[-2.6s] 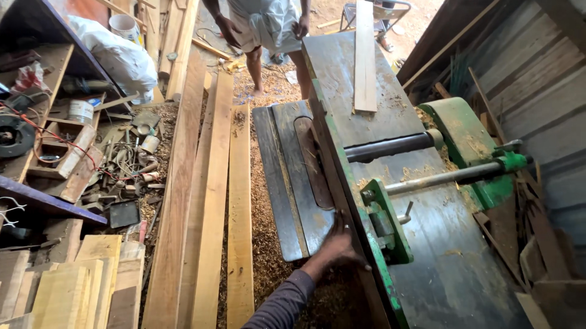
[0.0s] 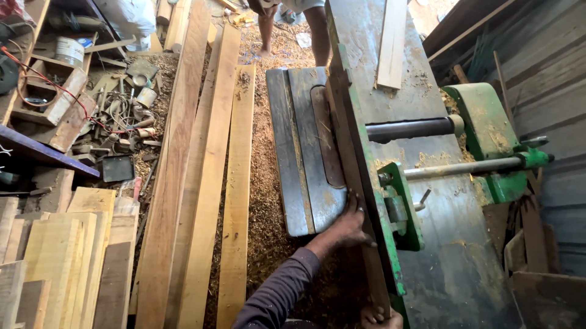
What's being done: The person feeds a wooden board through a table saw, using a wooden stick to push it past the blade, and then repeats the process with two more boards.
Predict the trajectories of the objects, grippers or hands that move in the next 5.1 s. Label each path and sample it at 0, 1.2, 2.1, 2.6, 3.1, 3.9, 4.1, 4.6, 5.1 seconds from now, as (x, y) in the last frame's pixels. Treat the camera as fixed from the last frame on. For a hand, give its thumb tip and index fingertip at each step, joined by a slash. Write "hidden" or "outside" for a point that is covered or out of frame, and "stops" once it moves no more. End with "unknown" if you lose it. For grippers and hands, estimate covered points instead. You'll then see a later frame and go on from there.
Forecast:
long brown wooden board: (356, 187) (357, 177) (354, 174) (355, 170) (351, 169) (345, 157) (341, 153) (338, 155) (333, 154)
left hand: (375, 246)/(358, 191) (372, 252)/(363, 194) (370, 252)/(360, 190) (372, 252)/(359, 188) (369, 243)/(358, 187) (364, 231)/(356, 186) (362, 224)/(354, 185) (358, 229)/(357, 222) (352, 232)/(354, 214)
right hand: (380, 306)/(376, 294) (384, 289)/(377, 279) (389, 289)/(388, 286) (395, 294)/(380, 277) (392, 288)/(373, 276) (372, 284)/(365, 261) (374, 279)/(367, 259) (370, 280)/(364, 264) (365, 273)/(364, 263)

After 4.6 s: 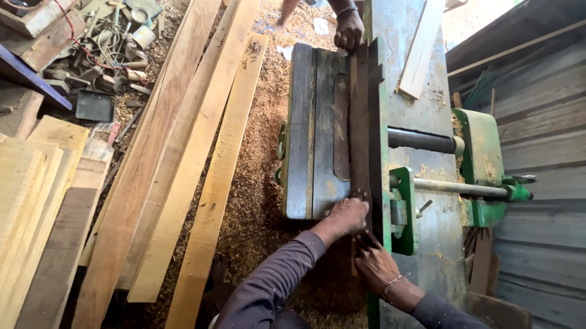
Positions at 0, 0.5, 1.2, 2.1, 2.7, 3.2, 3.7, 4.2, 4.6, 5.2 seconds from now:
long brown wooden board: (361, 144) (360, 144) (370, 137) (370, 141) (367, 131) (367, 125) (369, 125) (372, 122) (371, 116) (370, 106)
left hand: (363, 220)/(362, 213) (356, 222)/(361, 205) (367, 220)/(360, 201) (366, 221)/(365, 207) (358, 217)/(365, 201) (359, 205)/(365, 190) (360, 201)/(363, 189) (360, 211)/(364, 200) (361, 203)/(365, 191) (362, 203)/(364, 191)
right hand: (364, 271)/(360, 254) (362, 263)/(362, 254) (378, 263)/(391, 242) (380, 261)/(391, 243) (379, 259)/(390, 241) stops

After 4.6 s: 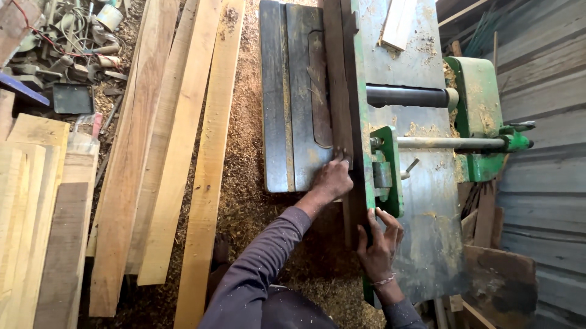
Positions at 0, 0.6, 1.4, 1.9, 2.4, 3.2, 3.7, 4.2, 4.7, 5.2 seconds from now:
long brown wooden board: (339, 78) (337, 66) (336, 57) (340, 52) outside stops
left hand: (342, 174)/(346, 161) (344, 173)/(347, 161) (348, 167)/(348, 158) (350, 161)/(348, 136) (338, 268)/(335, 264) (227, 294)/(223, 293) (208, 281)/(204, 281) (205, 272)/(204, 267) (208, 255)/(206, 243) (247, 196)/(242, 184)
right hand: (362, 226)/(369, 209) (363, 227)/(370, 209) (362, 228)/(371, 210) (363, 227)/(372, 209) (362, 227)/(372, 210) (367, 230)/(376, 212) (370, 230)/(378, 211) (374, 233)/(383, 212) (371, 236)/(381, 217) (378, 231)/(389, 221)

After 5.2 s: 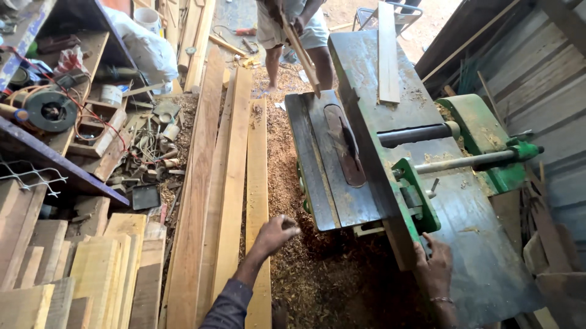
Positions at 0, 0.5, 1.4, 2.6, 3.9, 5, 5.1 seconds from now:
long brown wooden board: (299, 50) (299, 50) (299, 78) (471, 293) (411, 270) (392, 228) (390, 225)
left hand: (299, 232)/(293, 225) (310, 174)/(304, 173) (301, 133)/(273, 130) (416, 296)/(401, 265) (407, 260)/(392, 246) (393, 242)/(377, 210) (392, 239)/(377, 208)
right hand: (417, 245)/(424, 234) (419, 242)/(417, 235) (418, 240)/(418, 232) (516, 292)/(517, 292) unknown

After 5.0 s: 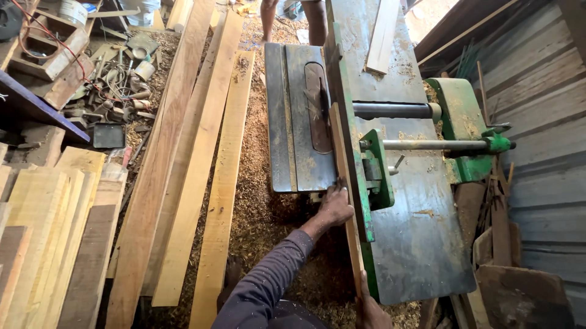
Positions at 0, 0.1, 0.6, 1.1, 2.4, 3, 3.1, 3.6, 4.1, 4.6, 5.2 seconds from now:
long brown wooden board: (347, 194) (346, 191) (343, 175) (343, 169) (339, 154) (336, 148) (338, 145) (339, 139) (338, 148) (339, 146) (335, 135)
left hand: (347, 208)/(339, 176) (347, 205)/(339, 173) (345, 189)/(339, 171) (349, 201)/(345, 176) (352, 184)/(341, 153) (341, 211)/(345, 183) (341, 206)/(347, 183) (344, 196)/(348, 181) (340, 192)/(349, 176) (340, 187)/(349, 174) (339, 178)/(346, 168)
right hand: (356, 302)/(365, 273) (356, 299)/(365, 271) (352, 281)/(363, 252) (355, 269)/(361, 239) (347, 262)/(357, 233) (347, 250)/(350, 227) (347, 249)/(351, 220) (347, 238)/(353, 212) (349, 253)/(358, 229) (347, 259)/(356, 237) (352, 247)/(344, 226)

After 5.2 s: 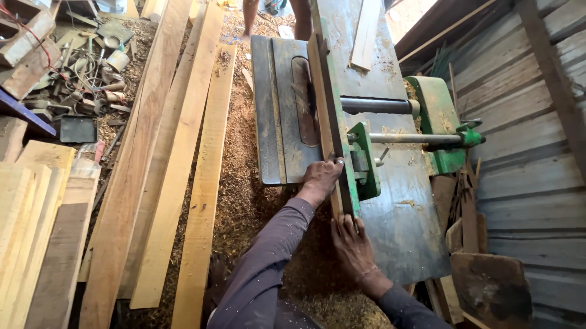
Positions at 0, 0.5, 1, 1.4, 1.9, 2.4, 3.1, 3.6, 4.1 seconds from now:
long brown wooden board: (327, 128) (320, 122) (315, 113) (311, 109) (313, 111) (310, 96) (310, 91) (311, 80) (308, 76)
left hand: (330, 170)/(337, 160) (330, 164)/(334, 156) (332, 177)/(333, 159) (329, 203)/(328, 188) (283, 237)/(279, 222) (246, 242)/(241, 229) (235, 258)/(230, 250) (229, 262)/(224, 254) (223, 269)/(218, 259)
right hand: (344, 236)/(336, 216) (333, 227)/(336, 211) (331, 226)/(333, 213) (328, 218)/(321, 194) (332, 215)/(330, 197) (328, 190)/(328, 175) (329, 184)/(333, 177) (328, 180)/(332, 167) (329, 171)/(331, 163)

